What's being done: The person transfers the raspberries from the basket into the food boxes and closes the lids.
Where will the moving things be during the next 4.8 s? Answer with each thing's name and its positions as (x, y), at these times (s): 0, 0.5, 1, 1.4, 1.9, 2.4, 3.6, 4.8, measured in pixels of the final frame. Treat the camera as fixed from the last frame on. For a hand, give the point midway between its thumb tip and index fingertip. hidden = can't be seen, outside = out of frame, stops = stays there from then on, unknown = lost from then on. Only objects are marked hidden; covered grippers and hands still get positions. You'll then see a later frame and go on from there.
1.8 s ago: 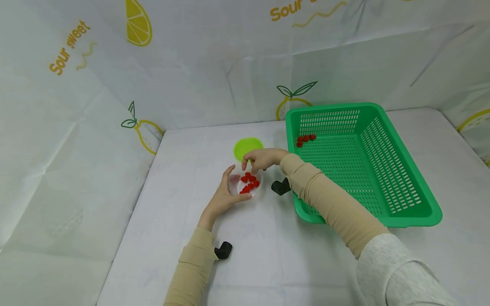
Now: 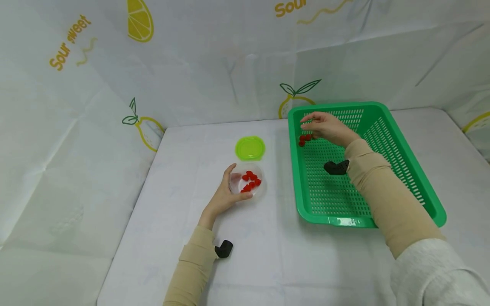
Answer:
red raspberry: (302, 144) (302, 144) (302, 144) (302, 144) (302, 145) (302, 147) (303, 135) (252, 143)
right hand: (308, 124) (311, 134) (310, 141) (310, 143) (309, 146) (308, 147) (309, 135) (256, 143)

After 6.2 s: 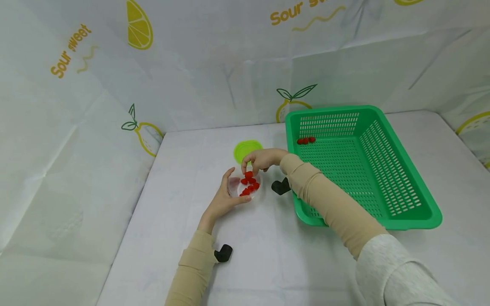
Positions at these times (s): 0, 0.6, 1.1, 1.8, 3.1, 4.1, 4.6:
right hand: (254, 175) (254, 175) (252, 175) (259, 147) (320, 132) (320, 143) (320, 139)

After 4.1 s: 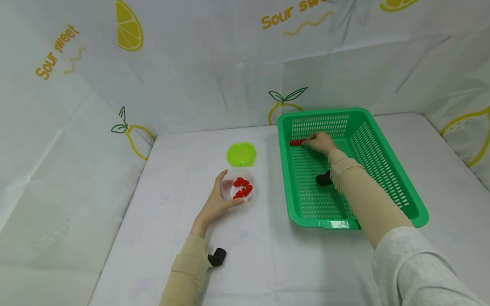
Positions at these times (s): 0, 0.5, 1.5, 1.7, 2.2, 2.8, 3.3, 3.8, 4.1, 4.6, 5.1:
red raspberry: (303, 142) (302, 142) (297, 125) (293, 122) (275, 123) (246, 135) (232, 148) (230, 160) (230, 167) (235, 178) (238, 180)
right hand: (312, 144) (312, 141) (305, 126) (301, 123) (284, 124) (254, 135) (240, 149) (238, 161) (238, 168) (243, 177) (244, 179)

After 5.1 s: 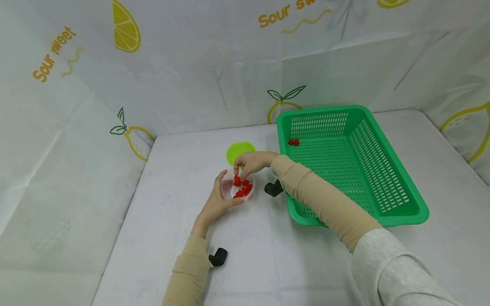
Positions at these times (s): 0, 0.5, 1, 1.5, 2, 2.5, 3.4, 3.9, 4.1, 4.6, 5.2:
red raspberry: (237, 179) (232, 191) stops
right hand: (244, 178) (244, 178) (239, 176) (239, 155) (274, 123) (299, 117) (304, 136) (303, 142) (303, 143) (303, 144) (302, 136)

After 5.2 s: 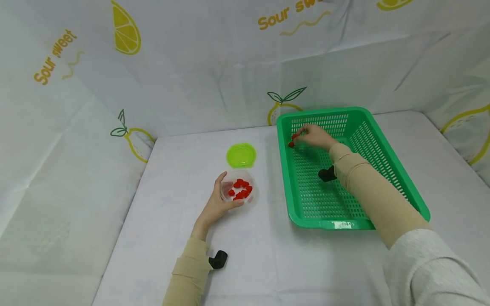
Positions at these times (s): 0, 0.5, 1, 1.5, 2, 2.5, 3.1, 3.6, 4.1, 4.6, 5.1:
red raspberry: (295, 136) (293, 122) (279, 117) (257, 129) (239, 150) (232, 157) (234, 170) (240, 179) (240, 183) stops
right hand: (302, 138) (299, 123) (286, 118) (263, 130) (244, 149) (237, 158) (239, 170) (245, 179) (248, 179) (246, 178) (244, 166)

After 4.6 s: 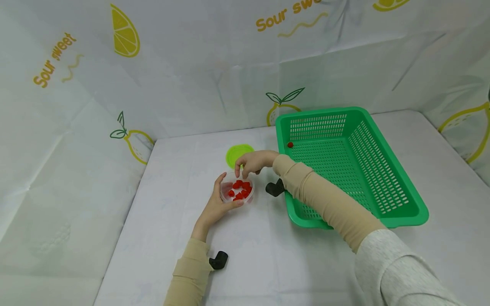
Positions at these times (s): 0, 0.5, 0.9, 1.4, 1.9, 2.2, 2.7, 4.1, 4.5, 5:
right hand: (245, 178) (243, 166) (254, 140) (290, 115) (300, 129) (297, 138) (296, 142) (297, 147) (295, 145) (296, 138)

